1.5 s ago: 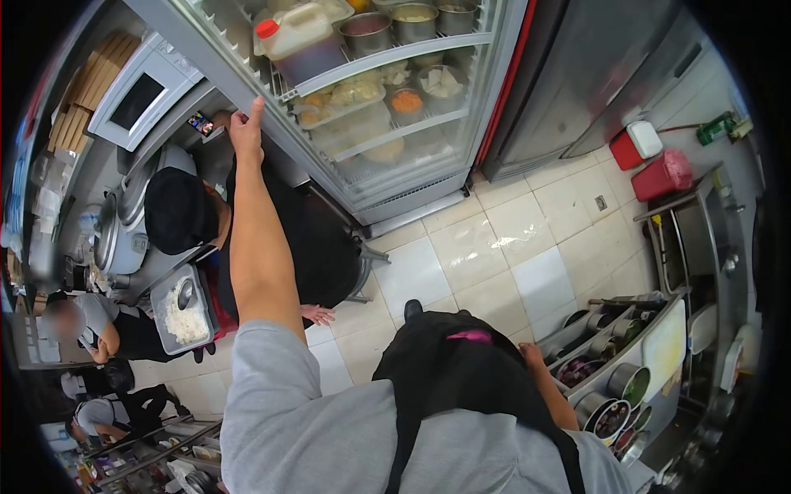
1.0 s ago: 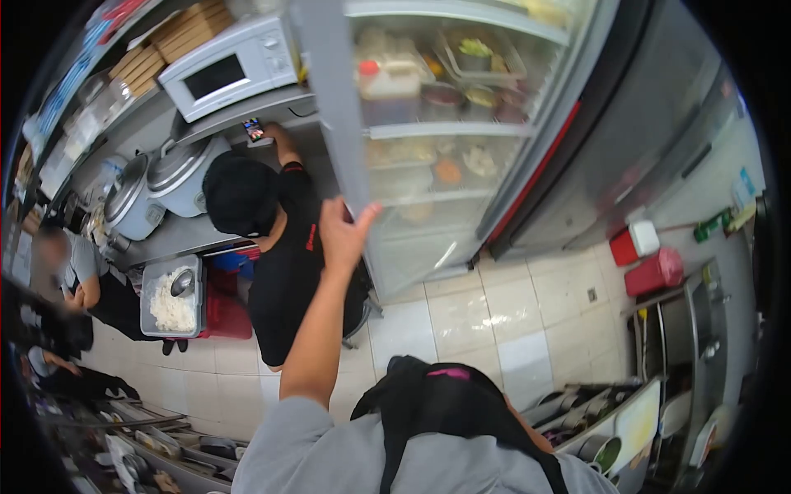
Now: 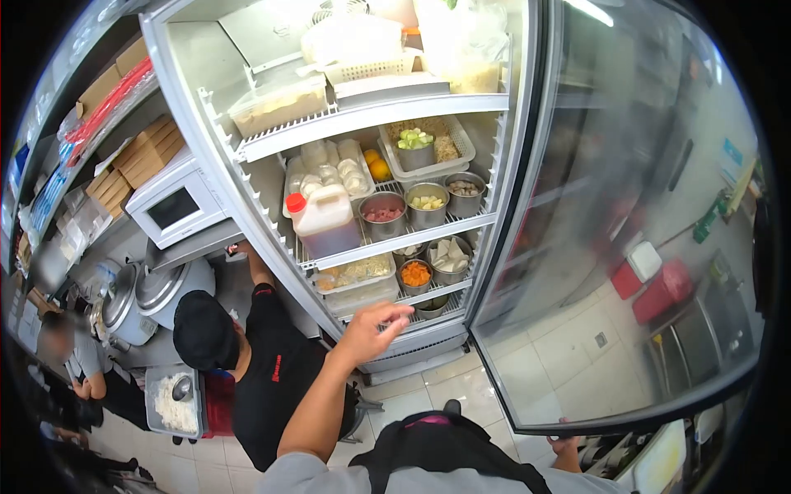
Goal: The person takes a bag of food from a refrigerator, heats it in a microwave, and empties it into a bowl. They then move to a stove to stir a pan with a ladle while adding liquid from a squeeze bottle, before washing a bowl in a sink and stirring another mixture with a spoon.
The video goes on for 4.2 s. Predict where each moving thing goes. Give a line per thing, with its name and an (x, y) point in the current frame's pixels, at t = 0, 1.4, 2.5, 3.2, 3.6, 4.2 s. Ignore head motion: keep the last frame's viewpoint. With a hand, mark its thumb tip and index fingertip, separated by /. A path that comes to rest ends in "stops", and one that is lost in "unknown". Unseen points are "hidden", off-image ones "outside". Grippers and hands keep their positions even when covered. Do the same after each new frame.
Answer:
glass refrigerator door: (612, 241) (558, 262) (423, 249) (338, 150) (312, 141) (312, 141)
left hand: (405, 320)/(410, 308) (226, 238)/(226, 234) (233, 270)/(232, 266) (232, 209)/(210, 211) (219, 216)/(195, 220) (207, 234)/(191, 240)
right hand: (572, 418)/(563, 413) (502, 360)/(490, 364) (371, 371)/(361, 384) (362, 310)/(348, 322) (336, 324)/(331, 330) (204, 242)/(202, 234)

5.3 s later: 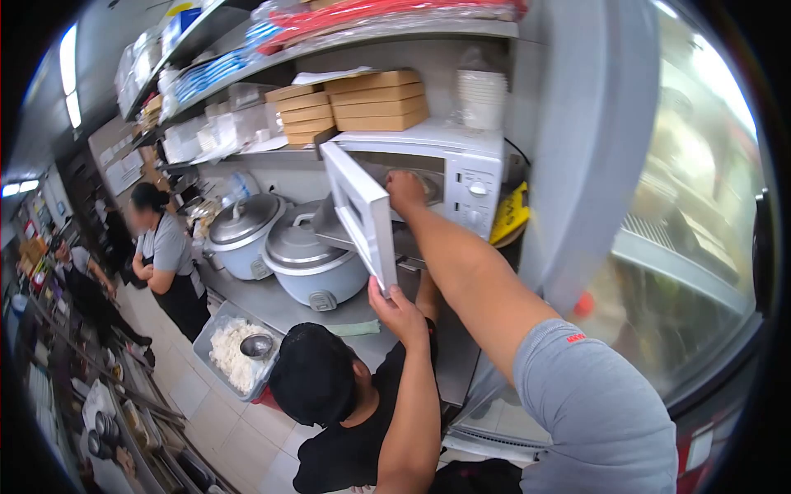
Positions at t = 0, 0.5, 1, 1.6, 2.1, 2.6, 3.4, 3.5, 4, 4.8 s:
white microwave door: (358, 216) (353, 215) (353, 222) (372, 208) (392, 187) (390, 188) (390, 188) (390, 188) (390, 188) hidden
small clear plastic bag of noodles: hidden (401, 173) (397, 191) (427, 359) (445, 366) (445, 362) outside outside outside outside
left hand: (391, 283)/(371, 275) (384, 288)/(367, 279) (380, 288)/(363, 279) (419, 273)/(401, 257) (465, 246)/(444, 211) (439, 373)/(435, 369) outside outside outside outside
right hand: (389, 179)/(389, 178) (400, 170)/(409, 168) (409, 171)/(410, 174) (437, 335)/(441, 337) (449, 363)/(449, 365) (451, 364)/(451, 365) (503, 453)/(499, 448) (495, 458)/(491, 455) outside (193, 452)/(193, 452)

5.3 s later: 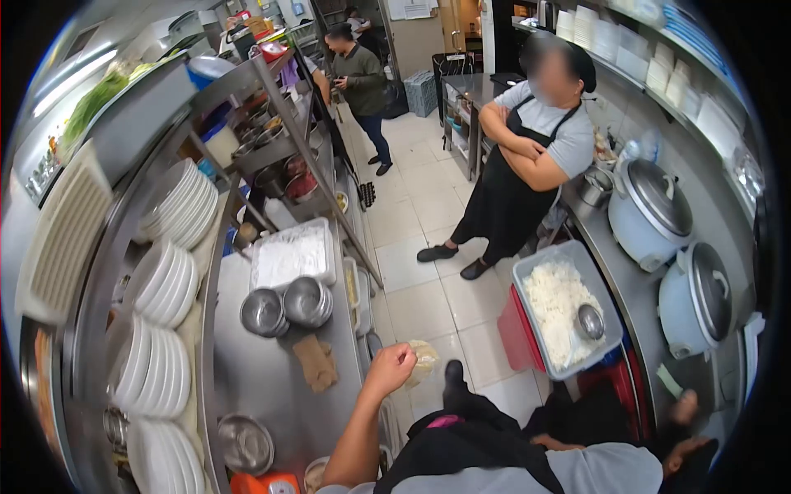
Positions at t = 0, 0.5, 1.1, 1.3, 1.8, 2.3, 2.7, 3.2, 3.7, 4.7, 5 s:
small clear plastic bag of noodles: (420, 359) (396, 219) (382, 157) (378, 156) (363, 170) (374, 136) (382, 115) (389, 106) (402, 97) hidden hidden
left hand: (410, 351)/(406, 356) (386, 207)/(382, 214) (374, 149)/(373, 155) (370, 154)/(369, 160) (368, 163)/(363, 170) (374, 130)/(372, 137) (382, 112)/(382, 117) (389, 104)/(393, 108) (402, 94)/(407, 97) (385, 85)/(387, 88) (381, 86)/(385, 88)
right hand: (529, 440)/(527, 446) (475, 260)/(475, 263) (470, 246)/(473, 251) (464, 217)/(464, 222) (432, 106)/(432, 107) (427, 110)/(428, 113) (408, 86)/(408, 88) (399, 80)/(400, 81) (381, 83)/(382, 84) (356, 75)/(358, 75) (320, 72)/(320, 73)

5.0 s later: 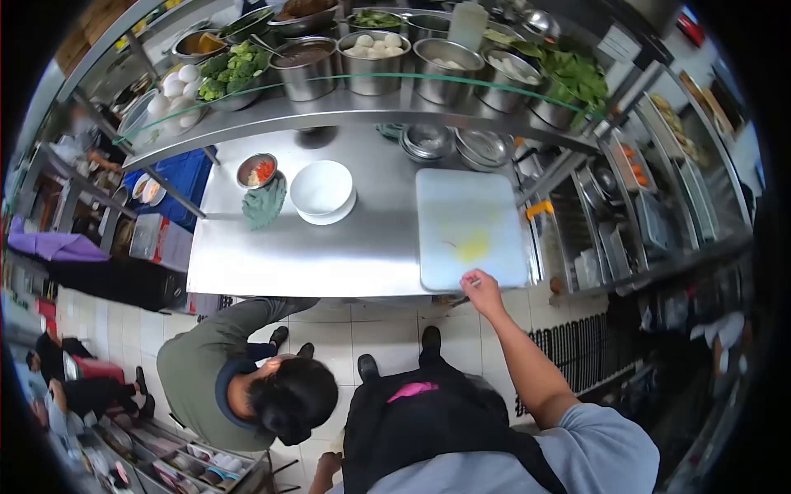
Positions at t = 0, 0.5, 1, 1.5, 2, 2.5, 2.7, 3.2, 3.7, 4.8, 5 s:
small clear plastic bag of noodles: hidden (393, 384) (409, 261) (394, 220) (296, 180) (315, 180) (312, 177) (298, 179) (400, 240) (539, 277) (585, 293)
left hand: (339, 447)/(338, 452) (386, 386)/(384, 394) (405, 256)/(401, 266) (382, 204)/(385, 217) (335, 193)/(336, 187) (305, 185)/(302, 185) (302, 181)/(300, 181) (290, 145)/(290, 148) (362, 187)/(364, 182) (532, 276)/(530, 273) (586, 297)/(582, 293)
right hand: (463, 280)/(465, 279) (453, 240)/(456, 240) (462, 250)/(466, 249) (544, 273)/(548, 272) (534, 300)/(534, 300) (533, 316)/(532, 320) (532, 329)/(532, 332) (483, 257)/(486, 256) (413, 228)/(414, 224) (556, 272)/(556, 270) (589, 297)/(590, 292)

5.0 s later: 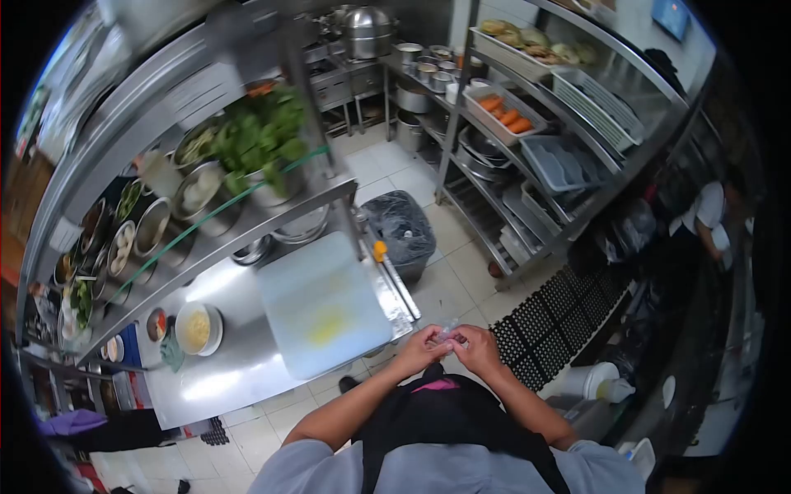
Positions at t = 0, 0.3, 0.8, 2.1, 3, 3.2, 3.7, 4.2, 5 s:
small clear plastic bag of noodles: (446, 335) (488, 316) (434, 207) hidden hidden hidden hidden hidden hidden
metal ladle with wooden handle: hidden hidden (246, 97) (246, 97) (246, 97) (246, 97) (242, 98) (228, 77) (203, 86)
left hand: (448, 340)/(447, 333) (491, 313)/(489, 311) (444, 209)/(438, 208) (389, 175)/(392, 184) (298, 116)/(299, 119) (275, 114)/(274, 117) (255, 114)/(251, 122) (242, 90)/(241, 94) (204, 92)/(207, 94)
right hand: (452, 338)/(451, 332) (495, 316)/(494, 309) (530, 262)/(529, 254) (406, 138)/(405, 140) (370, 116)/(371, 119) (343, 97)/(344, 98) (327, 94)/(330, 95) (307, 93)/(309, 96) (305, 99)/(305, 102)

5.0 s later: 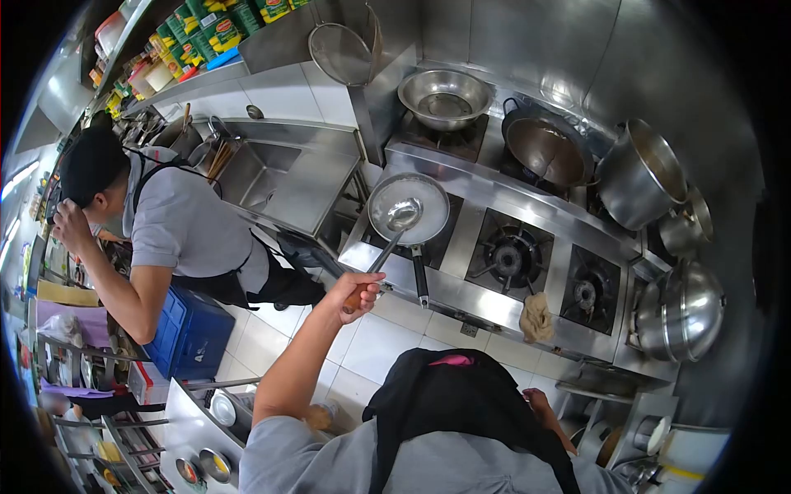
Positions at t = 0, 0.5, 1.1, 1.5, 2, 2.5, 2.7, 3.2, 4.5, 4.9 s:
metal ladle with wooden handle: (383, 253) (373, 242) (370, 224) (354, 208) (262, 186) (315, 204) (364, 225) (383, 250) (406, 253) (373, 246)
left hand: (376, 271)/(382, 274) (353, 255)/(365, 262) (357, 234)/(361, 241) (338, 222)/(347, 227) (274, 200)/(274, 203) (319, 241)/(320, 240) (357, 272)/(348, 254) (382, 278)/(381, 275) (395, 280)/(395, 280) (366, 292)/(357, 272)

